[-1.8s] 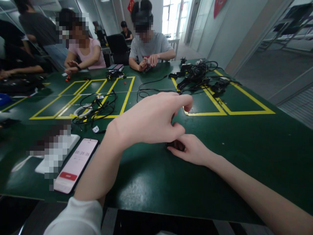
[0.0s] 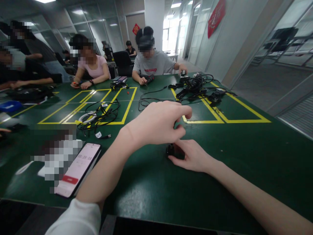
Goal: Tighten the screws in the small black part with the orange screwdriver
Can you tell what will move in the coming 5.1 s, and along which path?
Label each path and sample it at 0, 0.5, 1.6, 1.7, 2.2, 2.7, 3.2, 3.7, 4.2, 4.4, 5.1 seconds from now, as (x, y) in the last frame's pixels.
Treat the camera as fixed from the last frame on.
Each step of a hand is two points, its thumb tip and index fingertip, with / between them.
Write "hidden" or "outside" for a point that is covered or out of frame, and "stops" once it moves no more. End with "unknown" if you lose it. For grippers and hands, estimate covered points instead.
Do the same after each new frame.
right hand: (185, 155)/(180, 147) (184, 147)/(185, 150) (186, 149)/(186, 150) (186, 151)/(186, 151) (185, 156)/(185, 154) (185, 157)/(188, 155) (185, 156)/(187, 154) (185, 157)/(189, 155) (185, 158)/(190, 155) (185, 157)/(190, 155) (185, 157)/(184, 152)

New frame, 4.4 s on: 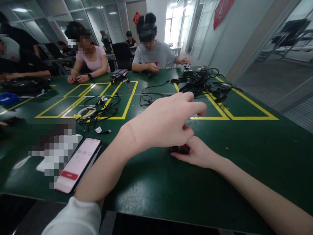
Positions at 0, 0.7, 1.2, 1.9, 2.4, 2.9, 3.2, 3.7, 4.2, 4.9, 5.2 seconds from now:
left hand: (197, 123)/(209, 121) (198, 121)/(209, 122) (195, 123)/(207, 120) (190, 126)/(209, 124) (192, 127)/(211, 122) (192, 129)/(213, 121) (192, 130)/(214, 121) (193, 129)/(213, 124) (194, 128)/(219, 118) (193, 128)/(221, 119) (193, 128)/(219, 122)

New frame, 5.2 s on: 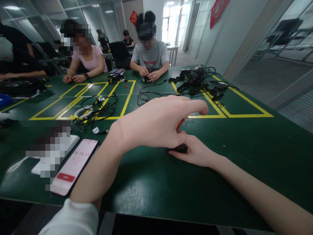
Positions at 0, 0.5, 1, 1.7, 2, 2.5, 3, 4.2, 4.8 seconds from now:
left hand: (190, 127)/(216, 120) (191, 127)/(215, 121) (192, 126)/(214, 122) (191, 126)/(209, 118) (192, 124)/(208, 119) (189, 128)/(212, 119) (191, 126)/(213, 120) (190, 126)/(210, 122) (192, 122)/(206, 120)

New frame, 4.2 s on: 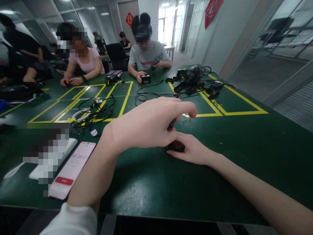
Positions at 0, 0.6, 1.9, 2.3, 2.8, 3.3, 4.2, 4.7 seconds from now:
orange and black screwdriver: (172, 124) (174, 122) (176, 123) (176, 123) (175, 120) (179, 124) (176, 124) (176, 124)
right hand: (182, 151)/(183, 147) (185, 151)/(185, 148) (184, 152)/(186, 148) (186, 153)/(185, 147) (191, 143)/(186, 142) (191, 141)/(189, 144) (184, 149)/(187, 145) (184, 152)/(187, 146)

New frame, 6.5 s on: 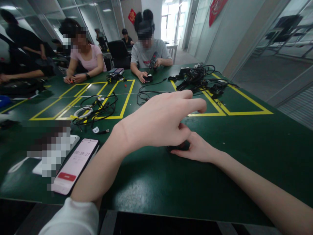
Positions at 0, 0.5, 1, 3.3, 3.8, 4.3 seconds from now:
left hand: (194, 122)/(210, 118) (196, 120)/(208, 118) (195, 121)/(208, 119) (195, 120)/(205, 118) stops

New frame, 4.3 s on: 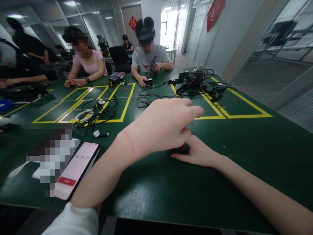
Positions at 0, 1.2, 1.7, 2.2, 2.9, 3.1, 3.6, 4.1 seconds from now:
left hand: (195, 122)/(203, 122) (206, 121)/(205, 124) (204, 122)/(207, 122) (201, 120)/(206, 120) (200, 120)/(203, 119) (197, 117)/(203, 117) (199, 118)/(208, 116) (204, 120)/(217, 122)

